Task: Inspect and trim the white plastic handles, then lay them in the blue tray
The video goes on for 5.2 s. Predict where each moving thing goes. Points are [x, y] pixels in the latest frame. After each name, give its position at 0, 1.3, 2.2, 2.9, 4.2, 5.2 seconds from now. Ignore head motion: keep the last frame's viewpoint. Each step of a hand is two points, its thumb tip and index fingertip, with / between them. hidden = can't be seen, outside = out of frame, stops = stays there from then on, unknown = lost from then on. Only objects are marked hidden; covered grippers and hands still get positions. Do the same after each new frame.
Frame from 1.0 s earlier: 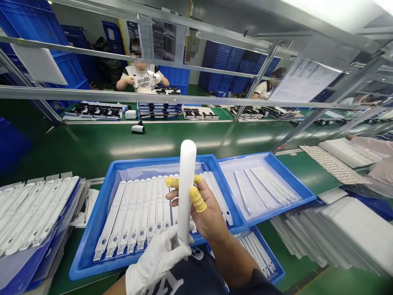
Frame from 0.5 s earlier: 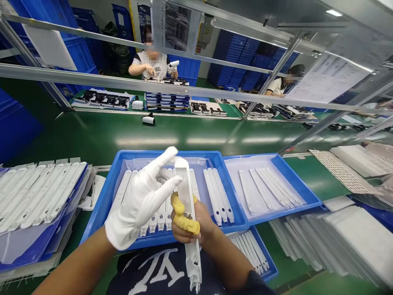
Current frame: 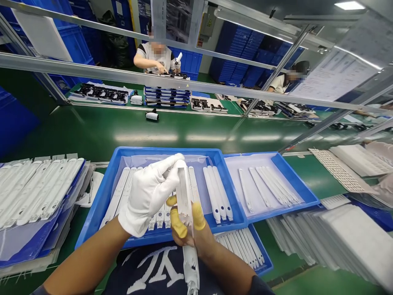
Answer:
white plastic handle: [187, 225] [203, 185] stops
white plastic handle: [212, 194] [210, 193] [184, 193] [189, 175] [184, 182] [191, 180]
left hand: [175, 166]/[181, 155] [195, 199]/[196, 190] [191, 244]/[195, 249] [190, 235]/[194, 219] [182, 240]/[172, 241] [185, 234]/[175, 244]
right hand: [187, 200]/[170, 213] [208, 185]/[209, 180] [193, 177]/[169, 178] [187, 146]/[183, 141] [190, 160]/[178, 155] [195, 157]/[176, 155]

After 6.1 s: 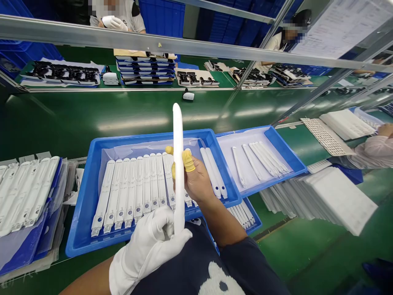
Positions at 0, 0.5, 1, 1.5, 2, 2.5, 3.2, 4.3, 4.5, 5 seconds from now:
white plastic handle: [179, 170] [184, 169] [183, 167] [199, 174] stops
white plastic handle: [210, 172] [210, 172] [210, 172] [207, 168] [210, 164] [183, 181] [171, 193] [149, 213] stops
left hand: [185, 226]/[171, 236] [186, 217]/[178, 221] unknown
right hand: [181, 148]/[160, 149] [180, 172]/[165, 157] [181, 165]/[179, 157] [199, 169]/[202, 164] [209, 162]/[209, 155] [190, 174]/[170, 176] [178, 187]/[159, 202] [161, 203]/[142, 210] [158, 203]/[142, 211] [156, 207]/[142, 213]

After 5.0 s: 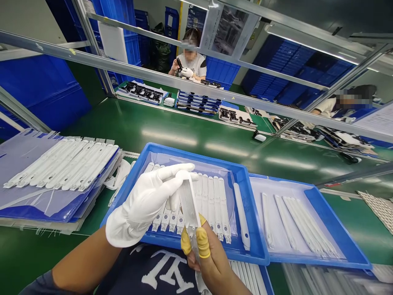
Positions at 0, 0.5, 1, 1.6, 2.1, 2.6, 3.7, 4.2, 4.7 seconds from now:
white plastic handle: [193, 229] [190, 230] [189, 229] [188, 228] [188, 227] [188, 226] [228, 199] [229, 224] [220, 210]
left hand: [185, 175]/[191, 164] [182, 174]/[188, 164] [180, 176]/[187, 166] [182, 174]/[189, 169] [182, 175]/[190, 171] [183, 178]/[189, 171] [197, 262]/[206, 240] [184, 241]/[192, 278] [196, 256]/[197, 255]
right hand: [196, 225]/[175, 224] [192, 225]/[174, 231] [192, 227]/[175, 234] [191, 227]/[174, 234] [191, 225]/[171, 227] [191, 226]/[172, 228] [229, 158]/[214, 154] [227, 170]/[219, 161] [239, 202]/[210, 195]

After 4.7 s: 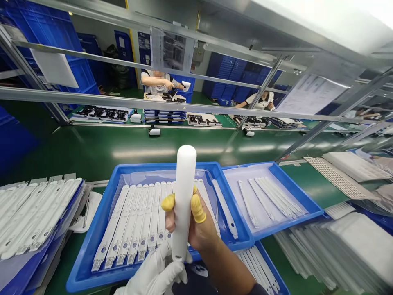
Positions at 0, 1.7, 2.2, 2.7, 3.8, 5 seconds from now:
white plastic handle: [183, 205] [214, 204] [210, 205] stops
white plastic handle: [225, 208] [225, 208] [216, 197] hidden [224, 194] [218, 197]
left hand: [182, 258]/[187, 257] [192, 253]/[196, 239] [181, 245]/[184, 229] [127, 206]/[137, 194] [159, 202]/[161, 200] [197, 225]/[198, 224]
right hand: [196, 192]/[177, 195] [203, 197]/[207, 192] [205, 194]/[208, 188] unknown

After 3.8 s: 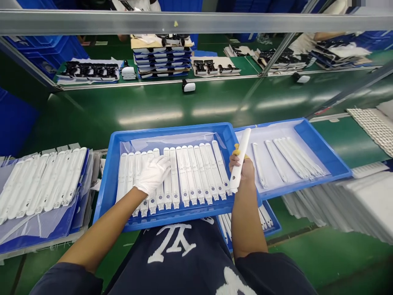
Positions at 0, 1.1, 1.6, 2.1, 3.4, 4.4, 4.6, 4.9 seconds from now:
white plastic handle: [240, 160] hidden [187, 187] [177, 195] [152, 212] [155, 192] [156, 189] [164, 167]
left hand: [169, 168]/[171, 165] [207, 190]/[208, 187] unknown
right hand: [235, 153]/[240, 147] [225, 151]/[225, 153] [182, 183]/[167, 172] [174, 191]/[161, 183] [155, 195]/[157, 202] [171, 164]/[154, 165] [165, 150]/[150, 157] [158, 115]/[143, 123]

